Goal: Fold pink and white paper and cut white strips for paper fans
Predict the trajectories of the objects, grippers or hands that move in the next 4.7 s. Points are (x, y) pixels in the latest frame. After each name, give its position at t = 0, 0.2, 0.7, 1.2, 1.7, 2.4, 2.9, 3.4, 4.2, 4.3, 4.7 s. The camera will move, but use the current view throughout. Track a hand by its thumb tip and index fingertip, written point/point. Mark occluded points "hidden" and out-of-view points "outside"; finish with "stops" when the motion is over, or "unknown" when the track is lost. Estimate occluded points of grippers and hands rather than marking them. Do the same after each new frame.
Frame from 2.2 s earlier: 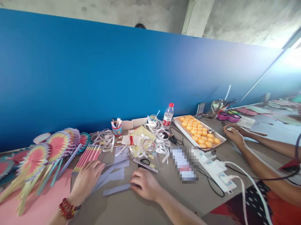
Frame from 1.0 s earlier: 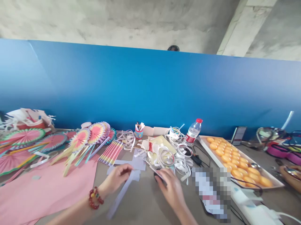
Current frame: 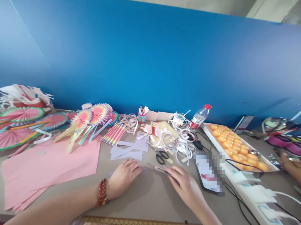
silver utility knife: (163, 171) (162, 173) (161, 178) (161, 182) (160, 184) (161, 184) (160, 186) (157, 188) (155, 187) (153, 186) (150, 185)
left hand: (140, 172)/(143, 171) (141, 174)/(143, 175) (140, 174)/(145, 173) (140, 205)/(149, 171) (140, 209)/(148, 171) (139, 207)/(148, 171) (138, 210)/(148, 172) unknown
right hand: (171, 175)/(165, 169) (173, 178)/(166, 172) (171, 180)/(162, 175) (172, 185)/(161, 177) (172, 188)/(159, 180) (172, 186)/(161, 178) (170, 189)/(159, 181) (167, 193)/(157, 183) (163, 192)/(155, 183) (162, 192)/(154, 183) (157, 190)/(149, 182)

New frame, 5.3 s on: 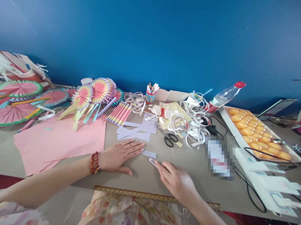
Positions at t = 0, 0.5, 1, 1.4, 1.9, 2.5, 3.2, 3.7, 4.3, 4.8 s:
lavender paper strip: (141, 152) (141, 152) (142, 151) (139, 150) (137, 150) (135, 149) (136, 151) stops
silver utility knife: (155, 163) (151, 162) (148, 161) (148, 160) (144, 159) (140, 157) (140, 159) (137, 159) stops
left hand: (133, 175)/(145, 150) (133, 176)/(145, 150) (133, 176)/(146, 150) (127, 175)/(139, 148) unknown
right hand: (163, 170)/(156, 162) (160, 169)/(152, 161) (157, 167)/(150, 159) (158, 166)/(150, 158) (152, 164)/(146, 157) (149, 163)/(143, 157) (148, 165)/(141, 158) (146, 166)/(139, 159) (147, 162)/(140, 157) (146, 163)/(139, 158)

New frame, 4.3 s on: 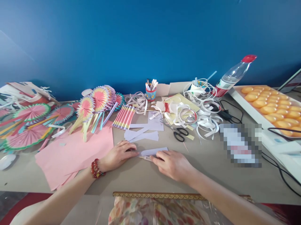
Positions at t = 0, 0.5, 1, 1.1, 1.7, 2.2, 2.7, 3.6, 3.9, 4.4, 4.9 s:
lavender paper strip: (147, 153) (147, 152) (147, 153) (146, 153) (147, 153) (147, 153) (147, 153) (150, 151) (148, 155) (150, 137) hidden
silver utility knife: (150, 159) (149, 159) (150, 160) (148, 160) (149, 160) (145, 162) (137, 169) (170, 150) (182, 143) stops
left hand: (130, 153)/(140, 154) (130, 154)/(140, 154) (128, 154)/(139, 155) (128, 154)/(139, 155) (129, 155)/(140, 155) (128, 153)/(140, 155) (128, 153)/(139, 155) (136, 154)/(135, 157) (139, 153)/(134, 156) (138, 135)/(137, 138) (136, 134)/(136, 128)
right hand: (160, 161)/(151, 158) (159, 163)/(151, 158) (159, 163)/(151, 159) (159, 163)/(150, 159) (159, 164)/(150, 160) (154, 165)/(146, 161) (148, 173)/(141, 168) (170, 157)/(164, 148) (162, 156)/(162, 152) (172, 140)/(164, 135) (178, 132)/(175, 134)

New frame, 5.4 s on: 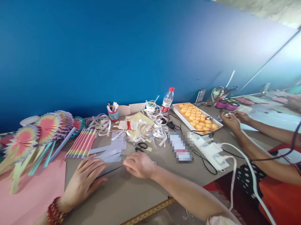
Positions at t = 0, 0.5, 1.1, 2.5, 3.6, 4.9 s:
right hand: (126, 166)/(125, 166) (124, 168)/(125, 167) (123, 170)/(124, 167) (123, 169)/(122, 167) (123, 171)/(123, 168) (123, 167)/(123, 167)

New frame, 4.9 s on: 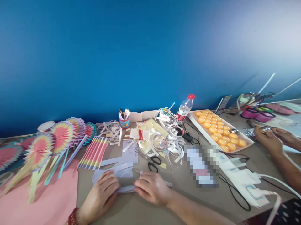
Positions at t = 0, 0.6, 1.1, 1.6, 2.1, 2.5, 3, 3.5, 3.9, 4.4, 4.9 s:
lavender paper strip: (126, 189) (126, 189) (127, 184) (121, 196) (123, 216) (132, 192) (130, 189) (129, 190) (125, 190) (123, 196) (121, 195)
silver utility knife: (158, 179) (158, 179) (158, 179) (158, 179) (153, 179) (155, 175) (160, 185) (160, 183) (160, 187) (160, 194) (156, 190)
left hand: (115, 190)/(120, 190) (115, 188)/(120, 190) (115, 184)/(116, 185) (107, 180)/(110, 175) (136, 189)/(148, 180) (127, 200)/(134, 196) (129, 189)/(134, 191) (132, 191)/(132, 191) (140, 219)/(146, 192) outside/(146, 191) (136, 206)/(143, 185)
right hand: (136, 190)/(136, 188) (135, 193)/(136, 186) (143, 180)/(136, 180) (139, 220)/(146, 209) (156, 180)/(153, 180) (163, 182)/(158, 177) (170, 190)/(162, 185) (170, 188)/(161, 183) (170, 191)/(161, 186) (170, 196)/(162, 191) (164, 192)/(157, 188)

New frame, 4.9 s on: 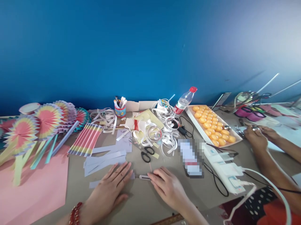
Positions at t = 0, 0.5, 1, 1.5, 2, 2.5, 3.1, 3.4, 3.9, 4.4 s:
silver utility knife: (147, 178) (140, 171) (140, 173) (140, 178) (142, 182) (143, 182) (143, 184) (144, 184) (141, 184) (137, 186)
left hand: (127, 191)/(135, 172) (114, 179)/(132, 168) (122, 178)/(131, 167) (125, 215)/(131, 176) stops
right hand: (154, 179)/(148, 176) (150, 175)/(143, 173) (150, 176)/(143, 173) (149, 177)/(143, 174) (153, 181)/(144, 178) (153, 182)/(144, 179) (153, 184)/(144, 182) (153, 184)/(144, 181) (153, 186)/(143, 182) (148, 187)/(139, 182)

